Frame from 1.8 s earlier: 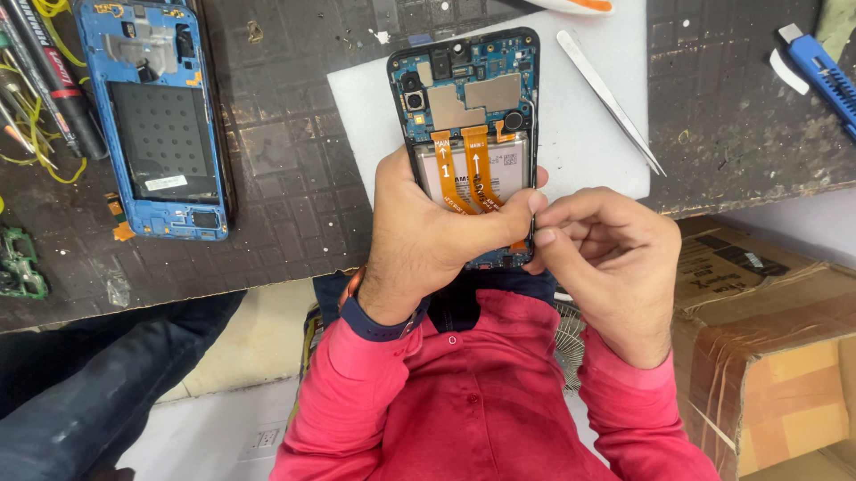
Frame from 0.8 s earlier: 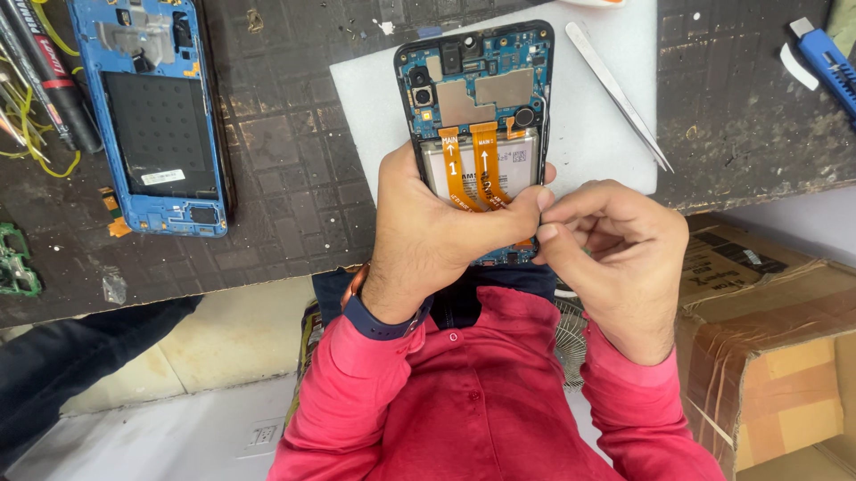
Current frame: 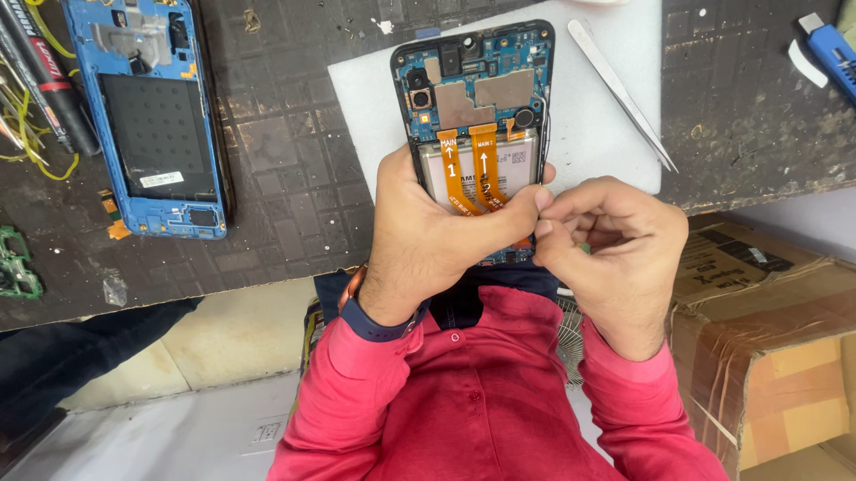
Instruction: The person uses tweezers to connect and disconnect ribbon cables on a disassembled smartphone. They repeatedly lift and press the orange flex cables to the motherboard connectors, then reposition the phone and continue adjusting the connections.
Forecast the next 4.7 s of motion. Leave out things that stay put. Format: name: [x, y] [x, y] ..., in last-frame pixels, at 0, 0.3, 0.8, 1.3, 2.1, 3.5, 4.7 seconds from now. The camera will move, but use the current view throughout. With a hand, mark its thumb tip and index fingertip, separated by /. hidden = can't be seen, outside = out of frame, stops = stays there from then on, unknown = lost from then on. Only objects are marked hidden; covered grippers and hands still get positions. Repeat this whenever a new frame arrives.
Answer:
opened smartphone with orange flex cables: [476, 144] [480, 145] [478, 143] [479, 146] [480, 150] [485, 160] [483, 160]
left hand: [535, 196]/[532, 156] [538, 192]/[533, 153] [532, 195]/[530, 159] [527, 196]/[518, 157] [527, 204]/[522, 169] [532, 217]/[532, 168] [530, 220]/[529, 164]
right hand: [544, 218]/[548, 213] [543, 212]/[547, 210] [542, 209]/[547, 207] [542, 209]/[547, 201] [548, 186]/[554, 180] [557, 159]/[567, 158] [560, 146]/[568, 153]

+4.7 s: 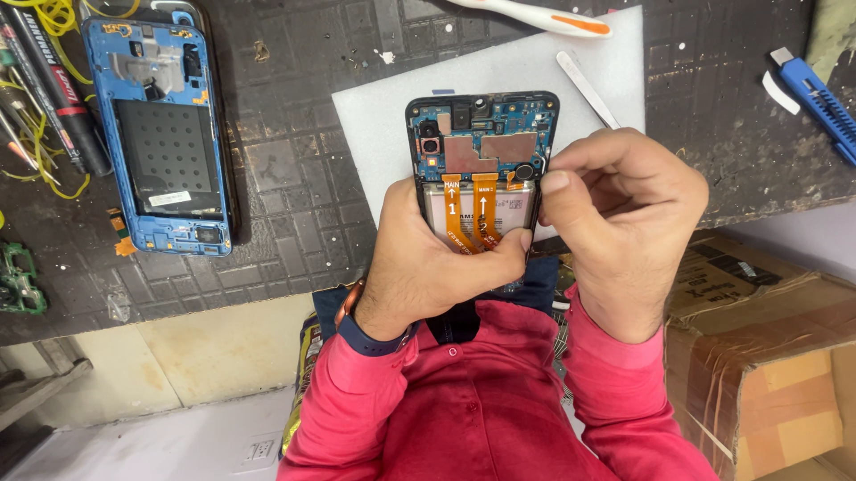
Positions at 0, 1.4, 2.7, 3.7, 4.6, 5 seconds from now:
right hand: [551, 173]/[558, 179] [537, 187]/[549, 197] [541, 204]/[552, 200] [550, 193]/[563, 174] [561, 186]/[567, 183] [559, 175]/[564, 171]

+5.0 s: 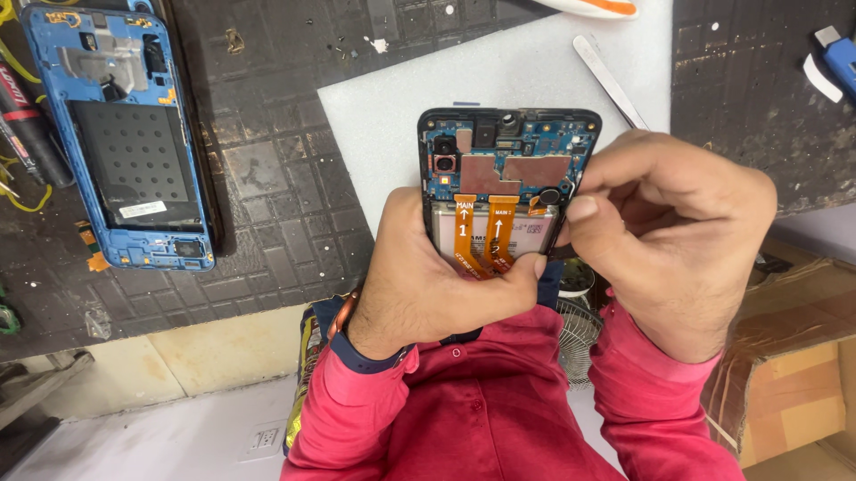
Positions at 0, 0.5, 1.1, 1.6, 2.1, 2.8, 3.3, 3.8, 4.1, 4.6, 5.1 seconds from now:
opened smartphone with orange flex cables: [496, 208] [503, 212] [503, 213] [493, 205] [485, 202] [480, 202] [482, 186] [484, 184] [488, 186] [497, 187] [492, 178]
left hand: [537, 267]/[537, 212] [537, 270]/[543, 209] [533, 273]/[535, 220] [532, 264]/[529, 213] [528, 257]/[526, 204] [529, 259]/[528, 218] [519, 237]/[525, 195] [526, 236]/[525, 198] [531, 239]/[524, 194] [537, 238]/[525, 192] [534, 232]/[527, 188]
right hand: [574, 187]/[580, 183] [584, 180]/[594, 177] [582, 191]/[588, 185] [555, 242]/[567, 199] [537, 281]/[555, 215] [536, 288]/[553, 219] [540, 274]/[555, 200] [546, 271]/[560, 197] [540, 269]/[562, 194] [549, 241]/[573, 191] [566, 232]/[568, 186]

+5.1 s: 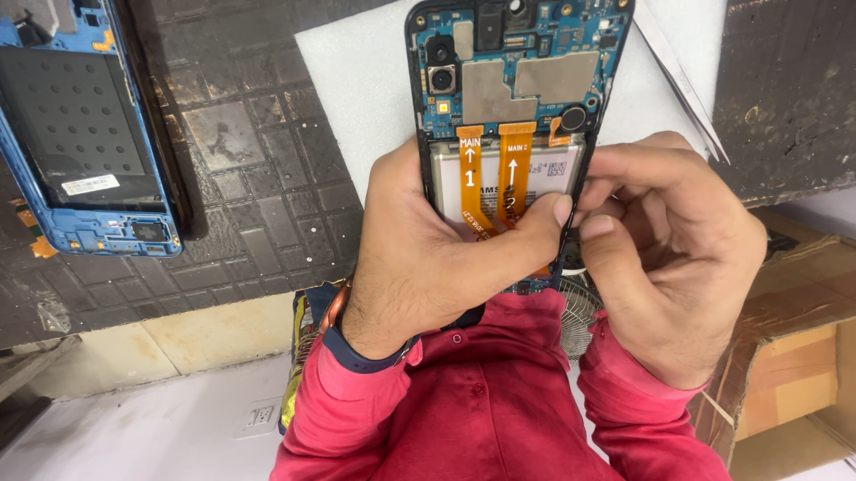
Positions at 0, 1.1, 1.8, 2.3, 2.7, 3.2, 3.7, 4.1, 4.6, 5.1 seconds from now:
opened smartphone with orange flex cables: [507, 144] [509, 151] [511, 183] [490, 152] [481, 109] [479, 105] [478, 102] [479, 101] [478, 109] [477, 109]
left hand: [558, 210]/[550, 155] [559, 207]/[547, 139] [562, 228]/[562, 165] [598, 143]/[578, 104] [572, 84]/[556, 62] [572, 66]/[565, 40] [572, 68]/[563, 32] [572, 69]/[563, 39] [571, 89]/[556, 63] [565, 89]/[551, 59]
right hand: [591, 209]/[598, 153] [608, 188]/[615, 143] [610, 163]/[613, 156] [618, 127]/[632, 103] [581, 94]/[586, 89] [583, 94]/[585, 81] [582, 86]/[585, 65] [584, 85]/[590, 65] [583, 100]/[584, 94] [578, 120]/[581, 93]

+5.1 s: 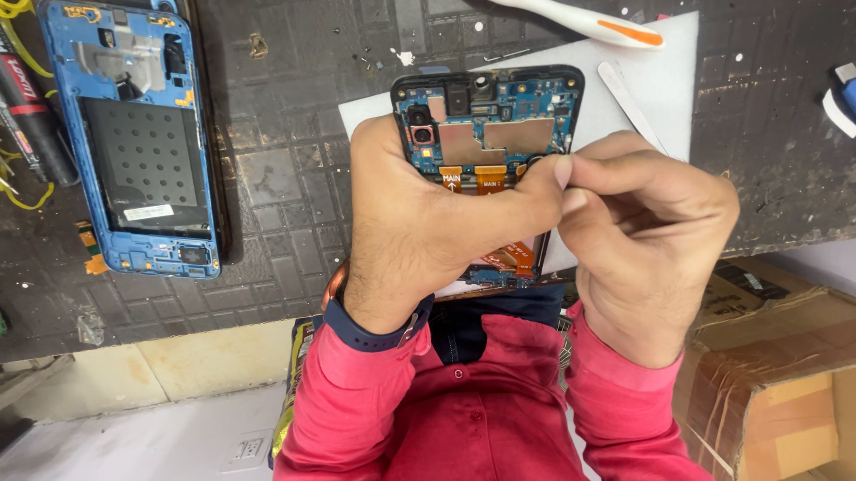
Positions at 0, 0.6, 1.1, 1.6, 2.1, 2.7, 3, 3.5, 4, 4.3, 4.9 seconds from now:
opened smartphone with orange flex cables: [486, 180] [482, 183] [483, 188] [482, 188] [477, 191] [476, 190] [476, 192] [481, 197] [491, 200] [483, 198] [480, 181]
left hand: [555, 173]/[545, 149] [553, 172]/[546, 150] [553, 182]/[540, 165] [547, 183]/[535, 171] [542, 190]/[527, 178] [539, 190]/[523, 178] [539, 190]/[524, 174] [547, 200]/[541, 174] [557, 203]/[550, 178] [550, 199]/[547, 178] [537, 174]/[531, 154]
right hand: [567, 192]/[569, 174] [561, 204]/[568, 192] [569, 196]/[576, 182] [570, 186]/[575, 171] [568, 190]/[575, 180] [561, 190]/[571, 179] [571, 180]/[574, 173] [576, 181]/[579, 182] [585, 176]/[587, 185] [574, 182]/[580, 186] [578, 205]/[580, 184]

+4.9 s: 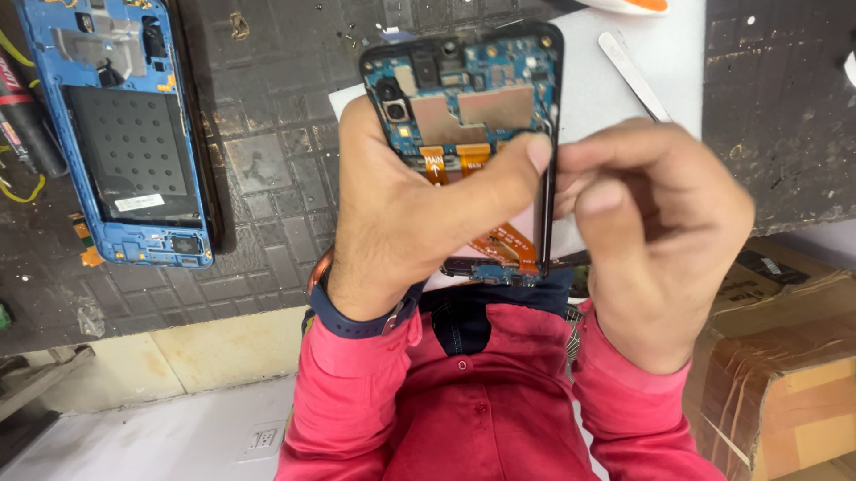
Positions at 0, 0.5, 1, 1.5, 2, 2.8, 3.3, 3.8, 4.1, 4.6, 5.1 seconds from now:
opened smartphone with orange flex cables: [473, 162] [486, 251] [561, 349] [593, 298] [594, 318] [628, 364] [606, 347] [624, 342] [627, 340] [626, 326] [627, 319]
left hand: [534, 152]/[527, 131] [558, 227]/[536, 157] [621, 389]/[601, 211] outside/[393, 369] [449, 394]/[480, 401] [446, 380]/[478, 424] [459, 410]/[479, 429] [441, 460]/[468, 413] [419, 467]/[459, 419] [422, 421]/[465, 419] [439, 403]/[463, 417]
right hand: [580, 185]/[581, 162] [558, 382]/[621, 305] [577, 384]/[596, 421] [652, 360]/[644, 383] [647, 403]/[637, 400] [659, 404]/[656, 415] [653, 406]/[649, 418] [645, 398]/[640, 410] [643, 393]/[637, 407] [642, 391]/[635, 403] [640, 389]/[632, 400]

